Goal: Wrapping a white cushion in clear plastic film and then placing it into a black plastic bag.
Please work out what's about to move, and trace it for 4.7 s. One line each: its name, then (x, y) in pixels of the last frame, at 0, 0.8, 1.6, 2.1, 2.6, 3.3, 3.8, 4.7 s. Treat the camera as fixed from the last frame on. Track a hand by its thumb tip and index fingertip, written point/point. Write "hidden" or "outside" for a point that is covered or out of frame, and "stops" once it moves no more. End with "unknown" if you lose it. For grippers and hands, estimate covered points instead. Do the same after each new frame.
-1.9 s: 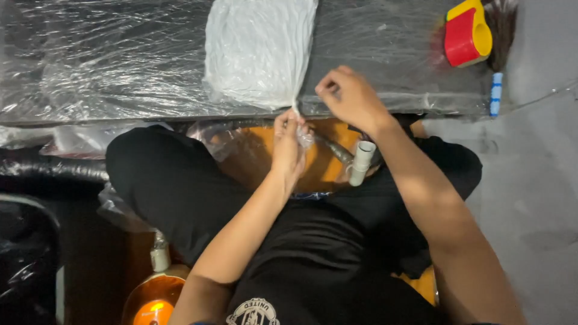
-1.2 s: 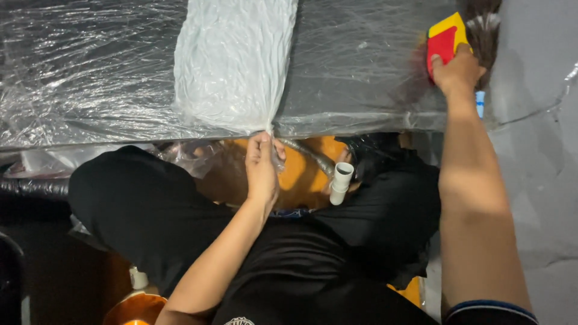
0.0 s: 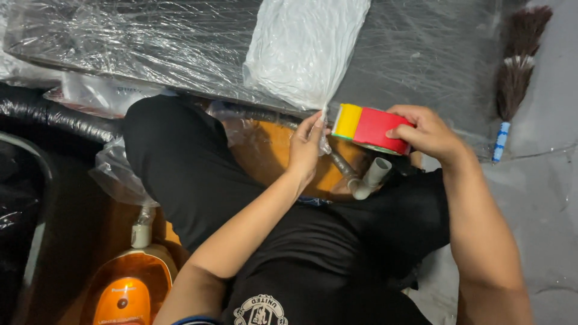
red and yellow tape dispenser: (372, 127) (358, 126) (356, 129) (365, 130) (359, 131) (366, 128) (379, 127) (361, 127)
right hand: (394, 135)/(384, 129) (378, 132)/(371, 124) (370, 136)/(367, 124) (383, 140)/(375, 127) (375, 138)/(371, 128) (390, 136)/(377, 128) (405, 135)/(394, 126) (382, 131)/(374, 124)

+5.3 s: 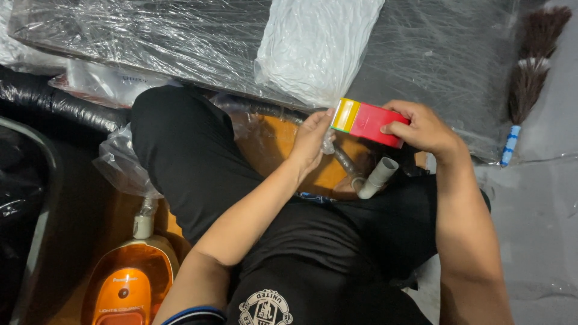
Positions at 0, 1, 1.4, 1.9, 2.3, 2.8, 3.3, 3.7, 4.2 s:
white cushion in clear plastic: (317, 47) (316, 47) (317, 46) (316, 46) (314, 46) (313, 46) (302, 46) stops
red and yellow tape dispenser: (369, 123) (370, 123) (371, 122) (369, 122) (369, 123) (365, 124) (360, 125) (376, 134) (394, 144)
left hand: (332, 110)/(334, 116) (332, 105)/(334, 114) (329, 109)/(335, 116) (324, 107)/(335, 111) (332, 101)/(334, 113) (328, 102)/(331, 108) (319, 98)/(323, 104) stops
right hand: (389, 130)/(380, 121) (389, 131)/(379, 121) (390, 131)/(380, 122) (388, 130)/(379, 122) (387, 132)/(376, 122) (378, 134)/(374, 123) (370, 135)/(371, 125) (386, 138)/(389, 133) (404, 150)/(411, 151)

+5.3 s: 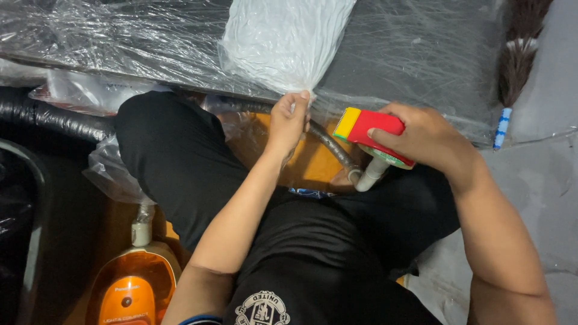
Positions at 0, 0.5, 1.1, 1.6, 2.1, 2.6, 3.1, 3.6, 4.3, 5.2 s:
white cushion in clear plastic: (284, 40) (281, 41) (288, 37) (286, 31) (287, 24) (282, 21) (281, 22) (282, 28) (279, 27) (276, 25)
red and yellow tape dispenser: (373, 132) (360, 131) (344, 133) (342, 155) (448, 57) stops
left hand: (306, 96)/(313, 100) (301, 93)/(308, 102) (307, 96)/(308, 104) (303, 87)/(304, 96) (300, 91)/(304, 99) (293, 86)/(298, 97) (291, 90)/(296, 101) (292, 98)/(293, 104) (285, 105)/(288, 115) (290, 106)/(287, 109)
right hand: (377, 136)/(381, 122) (354, 128)/(368, 120) (335, 117)/(349, 122) (330, 146)/(342, 143) (452, 70)/(473, 50) (375, 89)/(381, 72) (322, 102)/(315, 101) (305, 106)/(299, 105) (278, 103)/(268, 101) (303, 102)/(309, 97)

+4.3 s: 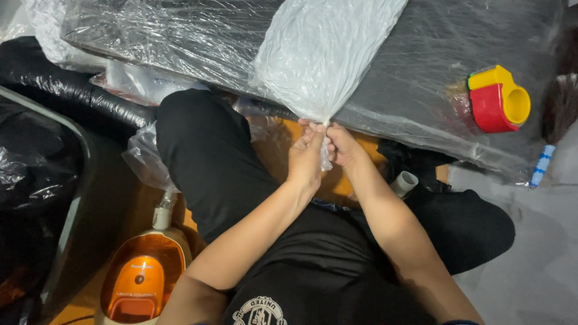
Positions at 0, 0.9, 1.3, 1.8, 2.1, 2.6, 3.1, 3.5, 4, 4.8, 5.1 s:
white cushion in clear plastic: (323, 52) (320, 51) (327, 48) (333, 54) stops
left hand: (319, 128)/(321, 137) (324, 130)/(321, 132) (325, 139)/(323, 134) (343, 142)/(342, 134) (342, 141)/(343, 134) (342, 137)/(344, 136) (354, 135)/(347, 136) (350, 129)/(347, 135) (347, 133)/(345, 135) stops
right hand: (312, 124)/(303, 121) (338, 128)/(344, 124) (321, 125)/(330, 124) (367, 130)/(370, 129) (366, 137)/(368, 135) (358, 142)/(371, 133) (356, 143)/(370, 133) (358, 140)/(359, 134) (361, 140)/(361, 134) (364, 141)/(362, 140) (366, 139)/(363, 137)

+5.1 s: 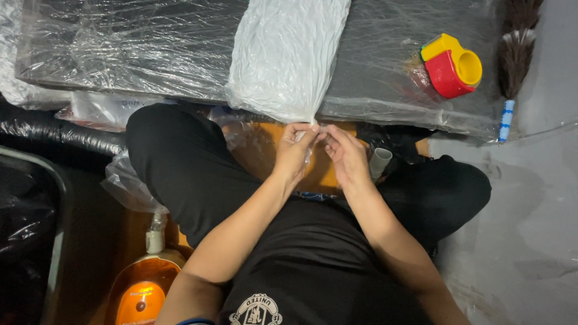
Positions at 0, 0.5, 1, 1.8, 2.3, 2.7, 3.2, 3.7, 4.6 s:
white cushion in clear plastic: (288, 54) (287, 54) (293, 47) (296, 42) (296, 44) (295, 50) (287, 58) (290, 52) (296, 45)
left hand: (316, 127)/(309, 127) (316, 125)/(309, 126) (316, 126)/(310, 127) (318, 129)/(314, 129) (315, 127)/(316, 130) (310, 131)/(314, 137) (304, 131)/(299, 132) (309, 131)/(308, 130) (316, 132)/(320, 127)
right hand: (333, 128)/(329, 127) (334, 131)/(349, 122) (331, 130)/(331, 124) (328, 131)/(329, 135) (324, 125)/(321, 136) (310, 128)/(309, 131) (301, 127)/(307, 130) (321, 134)/(314, 126) (314, 128)/(320, 119)

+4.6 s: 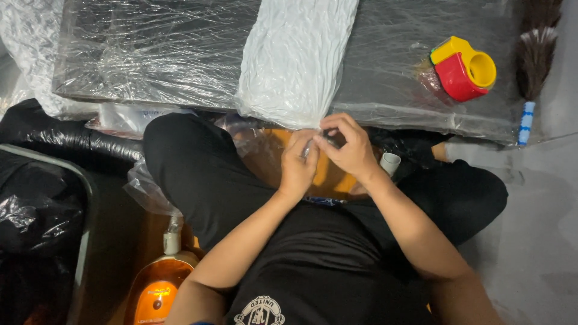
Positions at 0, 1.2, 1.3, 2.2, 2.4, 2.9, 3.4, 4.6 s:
white cushion in clear plastic: (296, 58) (306, 44) (309, 43) (336, 34) (353, 28) (357, 26) (360, 25) (362, 17)
left hand: (317, 141)/(321, 136) (305, 129)/(317, 112) (297, 139)/(310, 112) (318, 109)/(347, 77) (343, 90)/(374, 64) (363, 118)/(366, 84) (367, 86)/(359, 79) (343, 88)/(359, 31)
right hand: (315, 137)/(321, 128) (319, 122)/(318, 115) (317, 121)/(314, 110) (348, 101)/(357, 66) (374, 98)/(378, 60) (382, 119)/(385, 84) (352, 128)/(362, 74) (367, 90)/(381, 10)

